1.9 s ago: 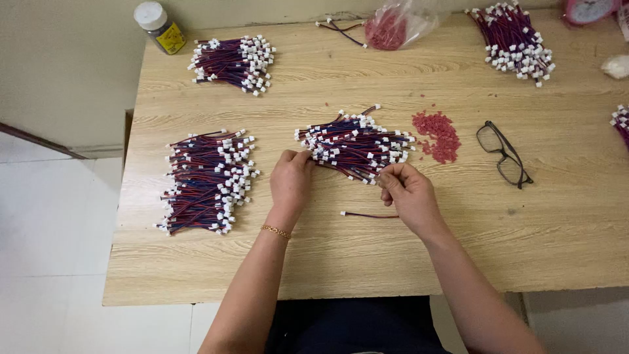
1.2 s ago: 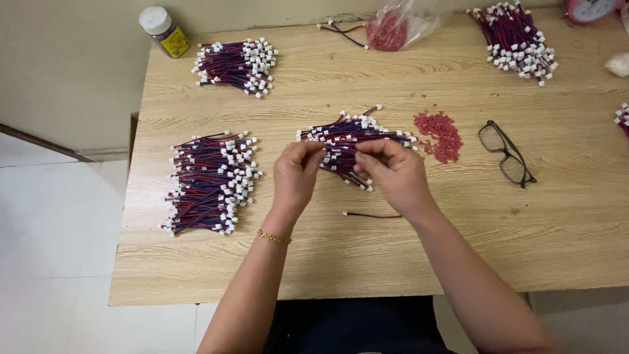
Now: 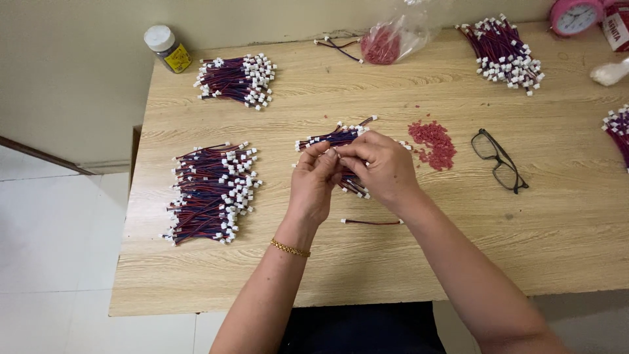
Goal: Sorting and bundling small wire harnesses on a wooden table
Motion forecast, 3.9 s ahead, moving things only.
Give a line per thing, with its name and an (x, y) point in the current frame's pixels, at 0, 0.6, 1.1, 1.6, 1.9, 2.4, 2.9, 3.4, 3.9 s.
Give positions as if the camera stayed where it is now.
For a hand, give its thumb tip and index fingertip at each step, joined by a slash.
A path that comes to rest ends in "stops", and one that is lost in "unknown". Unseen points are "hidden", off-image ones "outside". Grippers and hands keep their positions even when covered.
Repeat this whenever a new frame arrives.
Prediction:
red and blue wire harness: (342, 153) (345, 167) (352, 182) (373, 214) (362, 213) stops
red and blue wire harness: hidden hidden hidden hidden (342, 157) (351, 145) (351, 158) (363, 162) (360, 182)
left hand: (332, 151)/(328, 146) (336, 164)/(330, 153) (345, 178)/(338, 163) (321, 170)/(320, 161) (339, 168)/(338, 159) (335, 153)/(338, 147) (335, 163)/(335, 156) (342, 167)/(342, 160) (341, 180)/(343, 173)
right hand: (343, 157)/(337, 152) (343, 172)/(339, 165) (351, 188)/(345, 175) (349, 219)/(346, 216) (358, 214)/(352, 210) (424, 173)/(423, 163) (417, 165)/(422, 165) (391, 177)/(385, 168) (354, 187)/(351, 178)

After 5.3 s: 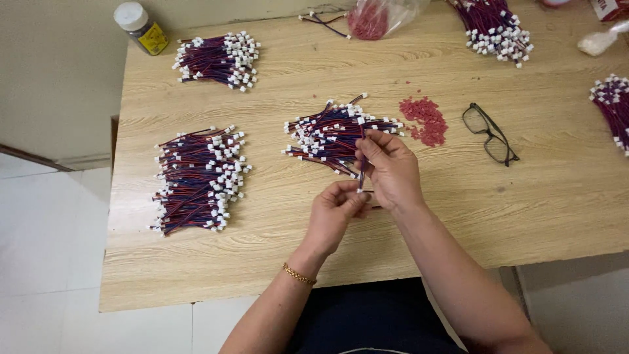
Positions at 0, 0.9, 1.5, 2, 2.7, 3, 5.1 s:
red and blue wire harness: (363, 159) (348, 170) (347, 175) (346, 181) (350, 187) stops
left hand: (364, 195)/(359, 186) (333, 173)/(336, 168) (332, 172)/(329, 160) (331, 180)/(326, 165) (339, 190)/(336, 177) (332, 194)/(329, 182) (239, 101)/(223, 74)
right hand: (361, 141)/(367, 134) (339, 171)/(340, 168) (338, 178)/(337, 170) (336, 184)/(334, 178) (347, 190)/(341, 182) (372, 175)/(368, 164) (511, 96)/(501, 75)

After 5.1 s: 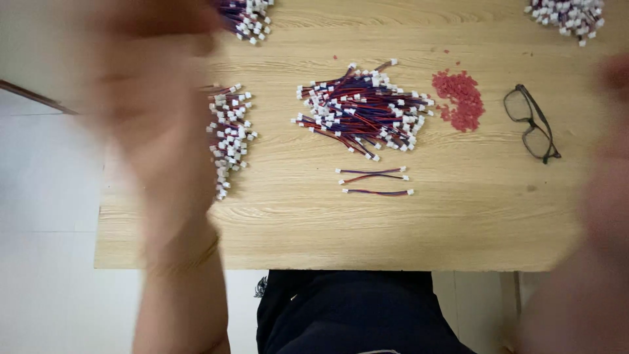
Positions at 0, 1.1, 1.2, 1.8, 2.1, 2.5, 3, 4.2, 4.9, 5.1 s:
red and blue wire harness: hidden (353, 109) (352, 109) (342, 118) (351, 122) (353, 124) (358, 120) (361, 125) (359, 128) (358, 129)
left hand: (246, 55)/(227, 15) (354, 119)/(353, 115) (355, 115)/(353, 113) (333, 132)/(334, 129) (342, 135)/(343, 129) (340, 136)/(343, 130) (348, 133)/(350, 126) (343, 138)/(346, 130) (341, 139)/(343, 131) (338, 137)/(342, 131)
right hand: (605, 83)/(599, 52) (438, 126)/(442, 116) (439, 125)/(443, 117) (449, 123)/(452, 122) (446, 131)/(452, 125) (456, 130)/(451, 125) (450, 136)/(452, 129) (446, 139)/(452, 136) (444, 138)/(448, 129) (441, 136)/(444, 133)

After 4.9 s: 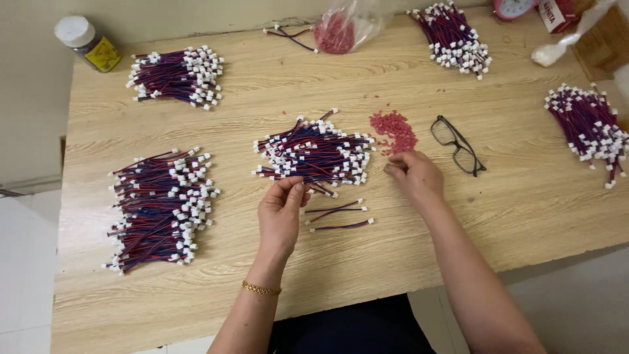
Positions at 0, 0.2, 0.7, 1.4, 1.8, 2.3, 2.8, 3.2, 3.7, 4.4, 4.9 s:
red and blue wire harness: (341, 227) (341, 227) (341, 227) (341, 227) (341, 227) (341, 227) (341, 227) (319, 234) (335, 232) stops
red and blue wire harness: (336, 209) (336, 209) (336, 209) (336, 209) (336, 209) (336, 209) (336, 209) (316, 231) (336, 225) (336, 225) hidden
red and blue wire harness: (332, 208) (332, 208) (332, 208) (332, 208) (332, 208) (332, 208) (332, 208) (314, 229) (328, 221) (328, 221) hidden
red and blue wire harness: (313, 175) (311, 177) (318, 182) (320, 195) (323, 197) (332, 207) (348, 207) (332, 224) (347, 217) (347, 217) hidden
red and blue wire harness: hidden hidden hidden hidden hidden hidden hidden (293, 178) (313, 166) (318, 176) (344, 187)
left hand: (299, 186)/(300, 179) (296, 185)/(298, 179) (301, 187)/(300, 180) (312, 198)/(302, 180) (312, 198)/(303, 180) (321, 210)/(313, 187) (292, 205)/(289, 192) (300, 186)/(298, 179) (296, 186)/(293, 178) (301, 189)/(300, 184) (313, 192)/(311, 187)
right hand: (389, 170)/(391, 162) (387, 169)/(389, 165) (339, 187)/(336, 175) (315, 196)/(311, 194) (318, 199)/(315, 195) (325, 214)/(320, 206) (328, 210)/(321, 207) (327, 217)/(320, 215) (385, 163)/(385, 155) (385, 160)/(388, 159) (334, 202)/(333, 189)

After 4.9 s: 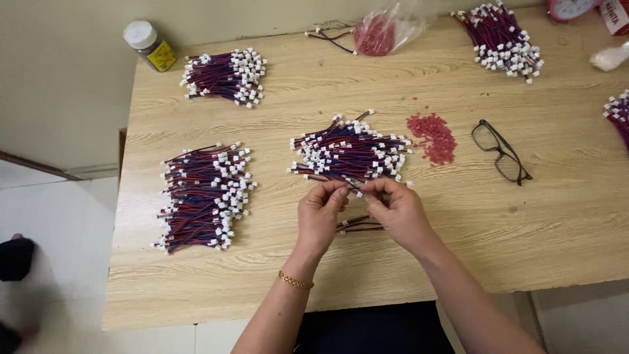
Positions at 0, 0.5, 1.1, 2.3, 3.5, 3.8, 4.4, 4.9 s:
red and blue wire harness: (377, 186) (375, 185) (370, 189) (376, 222) (374, 240) stops
red and blue wire harness: hidden hidden hidden (320, 179) (350, 185) (354, 186) (355, 196) (356, 190)
left hand: (345, 189)/(344, 184) (345, 194)/(341, 184) (346, 196)/(341, 182) (310, 184)/(306, 175) (329, 197)/(332, 193) (336, 200)/(337, 196) (327, 195)/(331, 191) (325, 193)/(329, 189)
right hand: (366, 200)/(365, 188) (358, 196)/(351, 192) (352, 199)/(351, 195) (355, 225)/(348, 222) (428, 169)/(431, 164) stops

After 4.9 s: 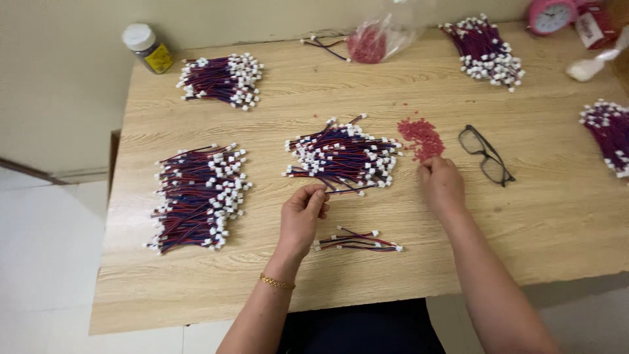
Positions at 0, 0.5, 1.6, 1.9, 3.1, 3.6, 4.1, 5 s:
red and blue wire harness: (351, 190) (356, 191) (359, 187) (369, 186) (370, 196) (368, 181) (382, 172) (371, 173)
left hand: (321, 193)/(325, 189) (324, 193)/(328, 190) (330, 187)/(333, 183) (331, 188)/(333, 184) (333, 201)/(335, 194) (330, 187)/(332, 181) (342, 178)/(335, 167) (347, 178)/(341, 161)
right hand: (421, 170)/(426, 167) (418, 171)/(423, 168) (350, 190)/(350, 185) (351, 191)/(350, 187) (348, 202)/(346, 195) (350, 194)/(349, 185) (358, 179)/(356, 171) (354, 181)/(355, 172)

